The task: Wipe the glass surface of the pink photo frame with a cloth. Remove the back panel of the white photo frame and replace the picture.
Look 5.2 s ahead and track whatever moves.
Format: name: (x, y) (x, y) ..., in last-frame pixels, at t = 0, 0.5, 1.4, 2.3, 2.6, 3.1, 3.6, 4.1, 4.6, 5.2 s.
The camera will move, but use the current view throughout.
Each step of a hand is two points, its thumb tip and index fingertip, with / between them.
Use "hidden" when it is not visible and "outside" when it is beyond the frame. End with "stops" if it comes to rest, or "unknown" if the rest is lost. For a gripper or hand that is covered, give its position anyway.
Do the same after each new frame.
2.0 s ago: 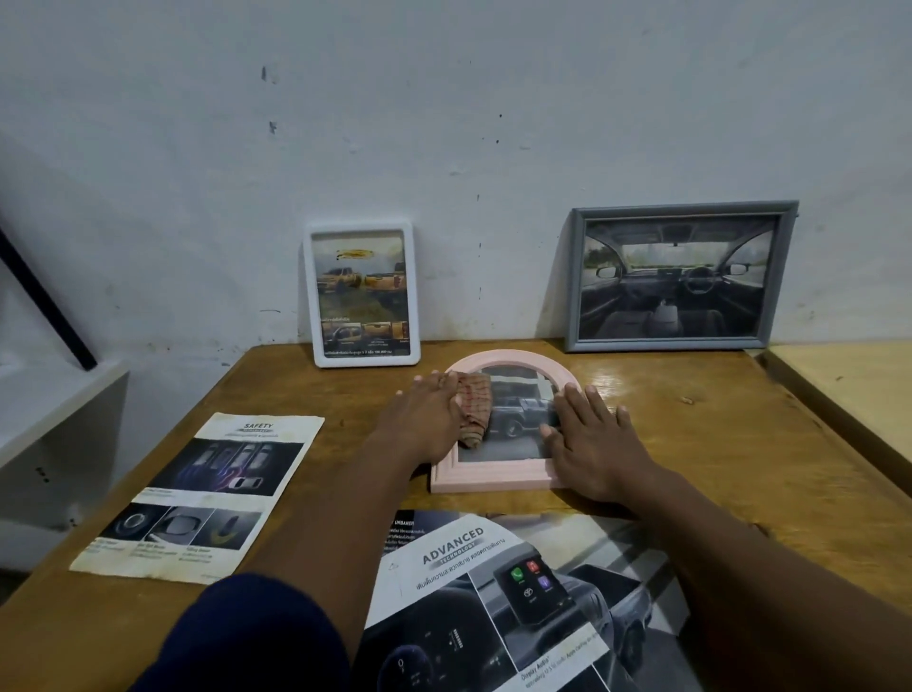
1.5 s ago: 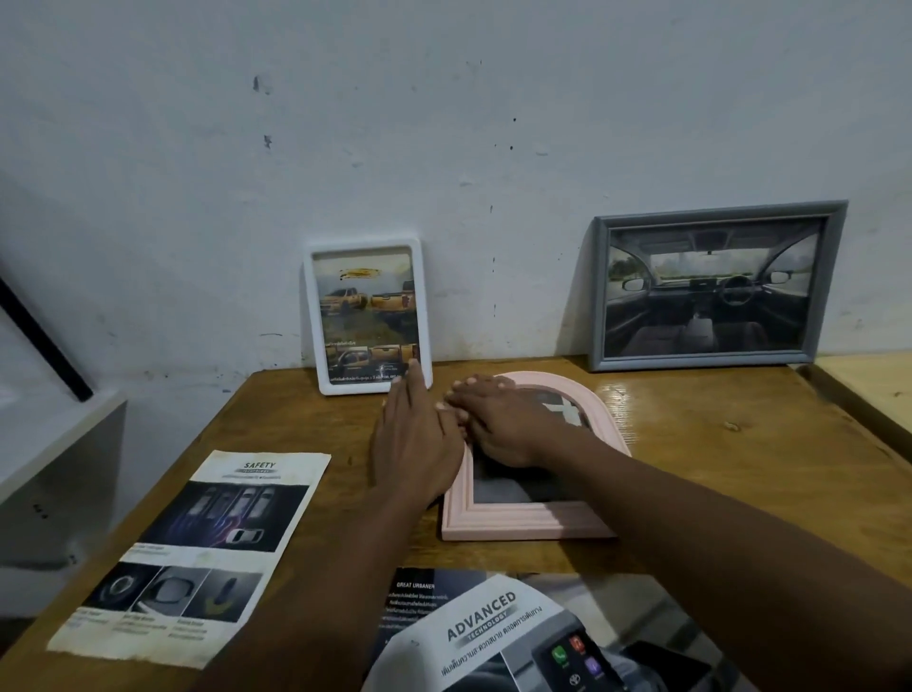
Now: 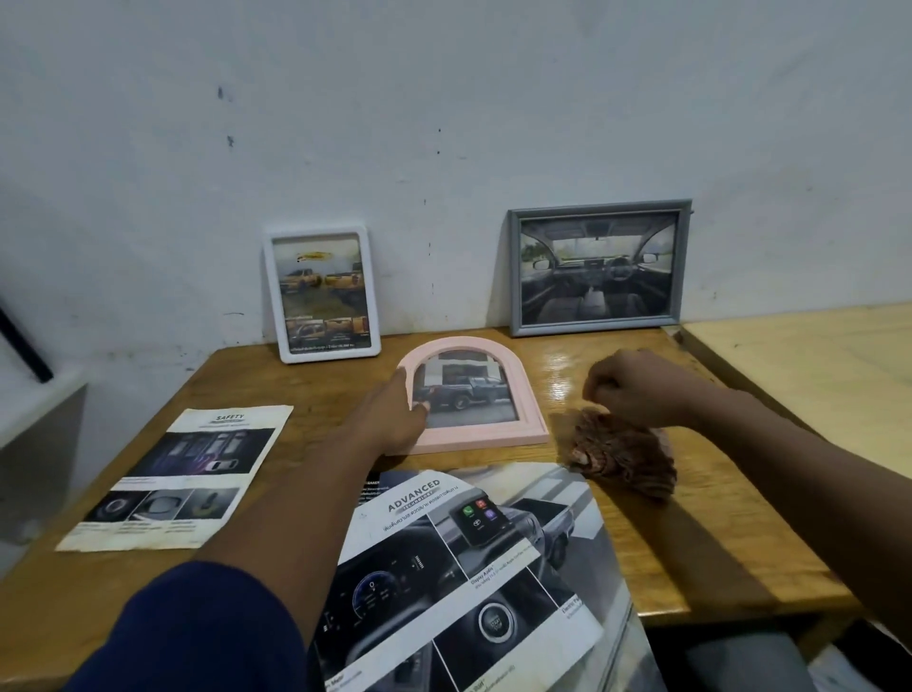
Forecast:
pink arched photo frame: (466, 392) (461, 389) (443, 273) stops
white photo frame: (322, 293) (322, 293) (322, 293) (322, 293) (322, 293) (322, 293) (322, 293) (321, 290) (317, 291) (374, 348)
Double Cab truck picture: (322, 293) (322, 293) (322, 293) (322, 293) (322, 293) (322, 293) (322, 293) (323, 292) (323, 295) (383, 349)
left hand: (428, 404)/(414, 370) (416, 403)/(404, 357) (420, 334)/(391, 278) (415, 364)/(392, 309) (411, 436)/(382, 371) (395, 519)/(372, 437) (340, 408)/(317, 368) (313, 334)/(272, 295) (313, 332)/(272, 294) (340, 375)/(325, 350)
right hand: (593, 389)/(583, 398) (487, 374)/(501, 363) (481, 318)/(492, 276) (477, 358)/(478, 336) (485, 427)/(488, 399) (472, 481)/(469, 441) (373, 386)/(377, 353) (338, 308)/(348, 276) (342, 304)/(357, 267) (427, 333)/(435, 293)

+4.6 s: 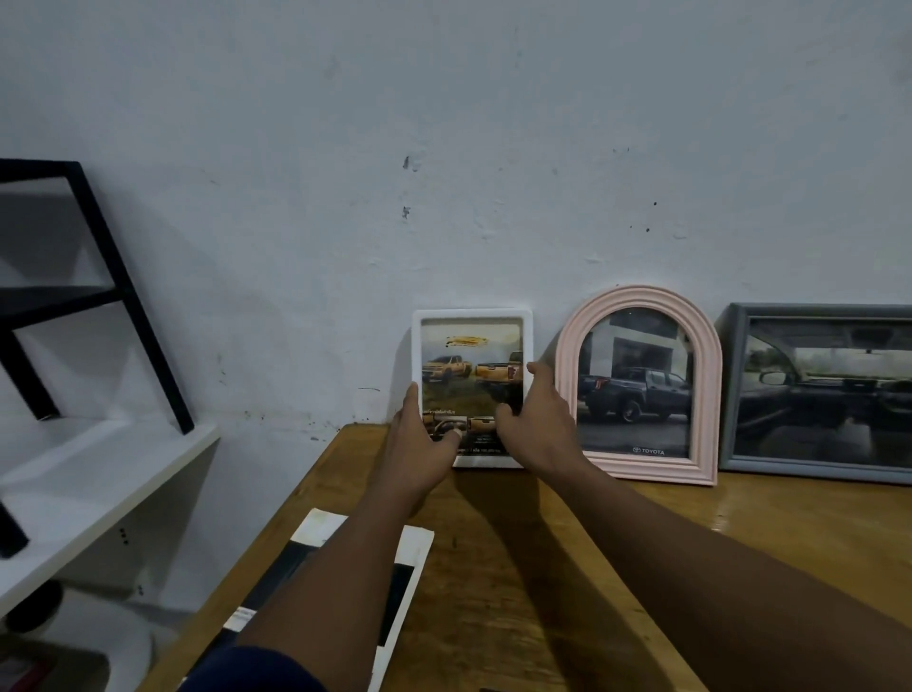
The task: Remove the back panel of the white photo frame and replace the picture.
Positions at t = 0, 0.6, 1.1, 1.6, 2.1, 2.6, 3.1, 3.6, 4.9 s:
white photo frame: (472, 387) (594, 534) outside outside outside outside stops
brown frame back panel: hidden hidden hidden (749, 611) (723, 608) (709, 611) (682, 612) (677, 587) (890, 512)
Double Cab truck picture: (472, 387) (580, 513) hidden hidden hidden hidden hidden hidden outside
left hand: (457, 434)/(416, 380) (517, 535)/(489, 482) (805, 558)/(742, 499) (665, 510)/(691, 559) (649, 531)/(619, 506) (662, 551)/(621, 494) (640, 546)/(598, 488) (641, 560)/(590, 471) (857, 522)/(813, 432)
right hand: (500, 406)/(522, 362) (653, 496)/(665, 434) (898, 472)/(907, 415) (760, 547)/(756, 520) (731, 547)/(735, 515) (680, 525)/(701, 492) (635, 509)/(693, 475) (681, 468)/(710, 457) outside

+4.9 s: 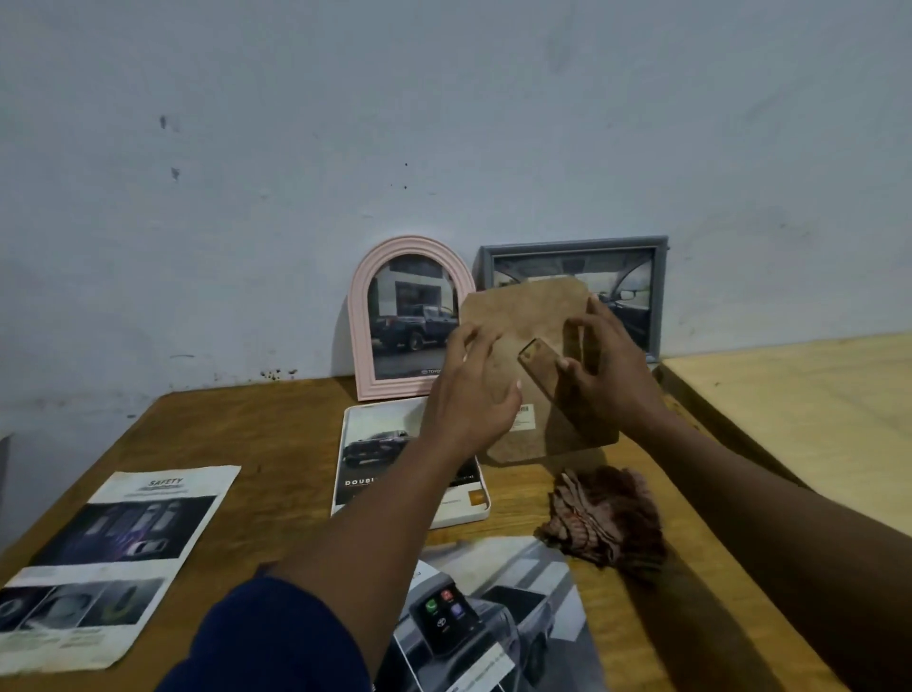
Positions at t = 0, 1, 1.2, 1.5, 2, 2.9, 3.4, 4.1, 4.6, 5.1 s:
brown frame back panel: (539, 372) (571, 447) stops
Double Cab truck picture: (392, 457) (392, 457) (392, 457) (376, 489) (389, 466) (396, 513) (420, 610) (433, 637) stops
Safety leaflet picture: (114, 559) (114, 559) (114, 559) (114, 559) (114, 559) (114, 559) (114, 559) (140, 550) (128, 544) (204, 441)
left hand: (521, 383)/(500, 329) (526, 433)/(515, 387) (441, 431)/(422, 385) (364, 478)/(352, 427) (374, 461)/(355, 420) (334, 512)/(324, 468) (353, 667)/(352, 617) (106, 571)/(63, 532) (73, 555)/(48, 532) (120, 424)/(132, 397)
right hand: (560, 362)/(567, 319) (559, 415)/(563, 386) (465, 436)/(472, 393) (415, 480)/(439, 424) (442, 446)/(429, 390) (462, 478)/(438, 451) (467, 650)/(446, 598) (178, 545)/(209, 480) (152, 547)/(178, 472) (214, 453)/(256, 425)

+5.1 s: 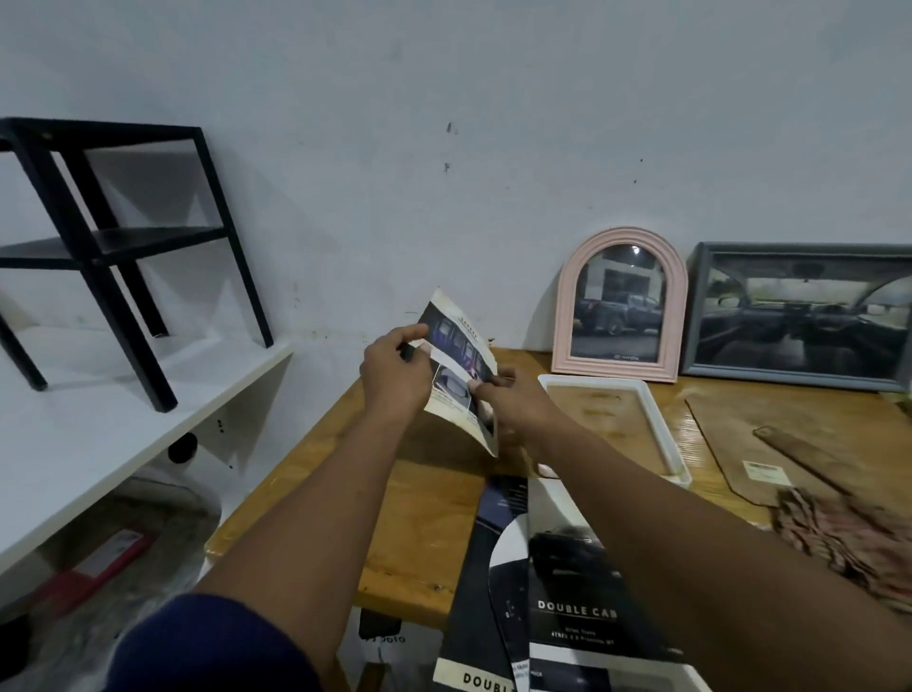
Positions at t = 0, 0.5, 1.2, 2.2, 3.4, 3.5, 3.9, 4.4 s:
brown frame back panel: (791, 447) (791, 447) (791, 447) (797, 448) (616, 426) (607, 428) stops
Safety leaflet picture: (459, 371) (599, 379) (599, 426) (605, 427) (605, 427) hidden hidden hidden
left hand: (417, 344)/(424, 327) (567, 397)/(565, 371) (570, 424)/(562, 408) (568, 423)/(563, 403) (547, 421)/(558, 396) (544, 423)/(552, 395) (558, 424)/(548, 398) (558, 427)/(552, 400)
right hand: (472, 379)/(493, 368) (639, 377)/(634, 344) (638, 433)/(625, 420) (694, 415)/(705, 383) (614, 407)/(618, 391) (601, 410)/(608, 390) (615, 393)/(638, 388) (616, 419)/(625, 409)

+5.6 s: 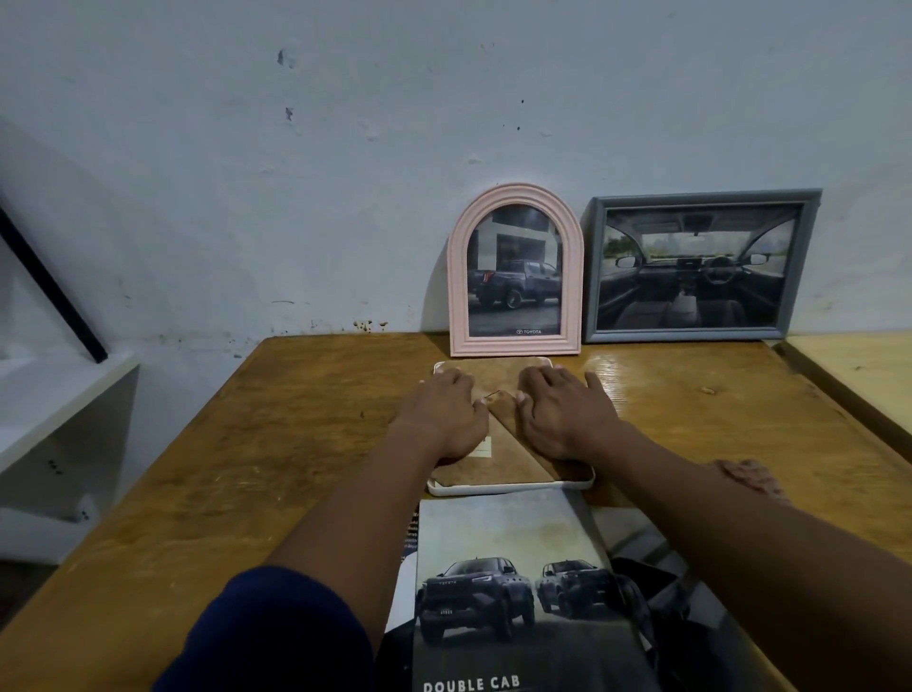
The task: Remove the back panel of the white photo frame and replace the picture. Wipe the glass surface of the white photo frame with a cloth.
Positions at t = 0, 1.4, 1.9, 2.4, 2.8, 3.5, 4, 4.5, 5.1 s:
reddish checked cloth: (750, 479) (750, 479) (750, 479) (750, 479) (750, 479) (760, 577) (711, 479) (470, 384) (516, 398)
white photo frame: (509, 485) (507, 424) (557, 371) (493, 398) (521, 423) (532, 428) stops
brown frame back panel: (506, 424) (507, 423) (545, 371) hidden hidden hidden hidden hidden hidden
Safety leaflet picture: hidden hidden hidden (494, 399) (523, 422) (532, 431) stops
left hand: (484, 395)/(472, 372) (465, 409)/(455, 403) (528, 321)/(535, 336) (467, 348)/(450, 336) (487, 409)/(459, 386) (560, 457)/(522, 412) (509, 407)/(481, 369) (463, 405)/(447, 365) (480, 404)/(456, 372)
right hand: (516, 392)/(523, 381) (551, 383)/(563, 365) (610, 266)/(596, 255) (530, 386)/(535, 354) (554, 413)/(559, 375) (686, 498)/(701, 486) (665, 463)/(661, 430) (472, 378)/(471, 368) (511, 404)/(525, 367)

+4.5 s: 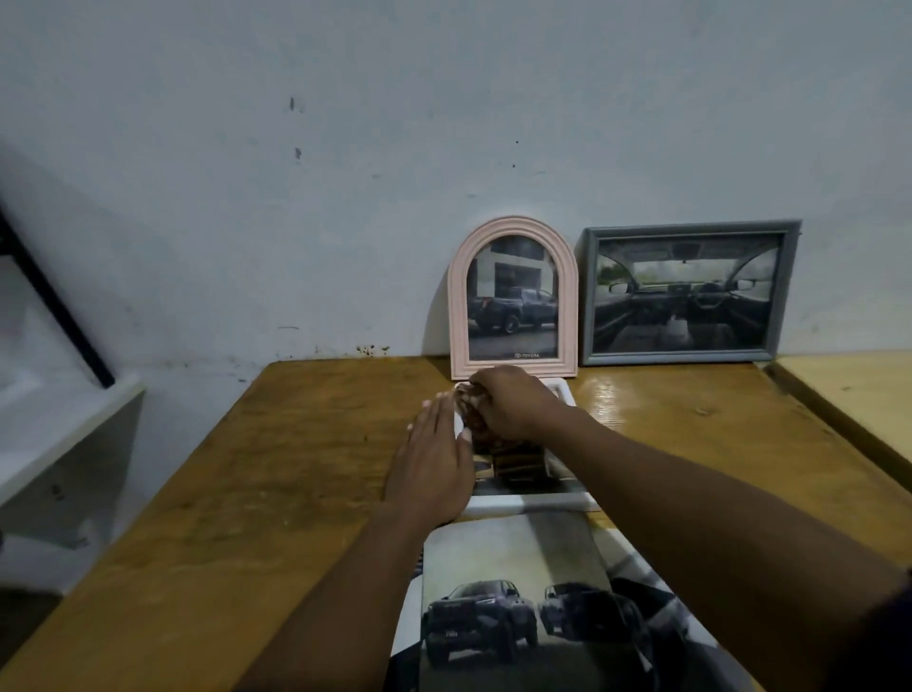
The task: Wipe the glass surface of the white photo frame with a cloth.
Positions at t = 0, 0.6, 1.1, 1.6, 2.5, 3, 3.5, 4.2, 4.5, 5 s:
reddish checked cloth: (472, 410) (516, 425) (507, 459) (496, 492) (568, 550) (638, 518) (597, 378) (602, 461) (620, 520) (560, 559)
left hand: (464, 429)/(448, 390) (481, 428)/(456, 396) (479, 423)/(451, 399) (467, 402)/(448, 397) (484, 427)/(458, 405) (484, 429)/(457, 409) (506, 422)/(479, 396) (513, 430)/(471, 399) (509, 429)/(471, 399) (477, 393)/(476, 399)
right hand: (473, 403)/(471, 392) (511, 428)/(523, 391) (508, 446)/(495, 420) (490, 464)/(473, 436) (542, 485)/(534, 490) (617, 451)/(597, 450) (588, 366)/(581, 368) (580, 438)/(567, 414) (586, 479)/(574, 453) (523, 461)/(505, 437)

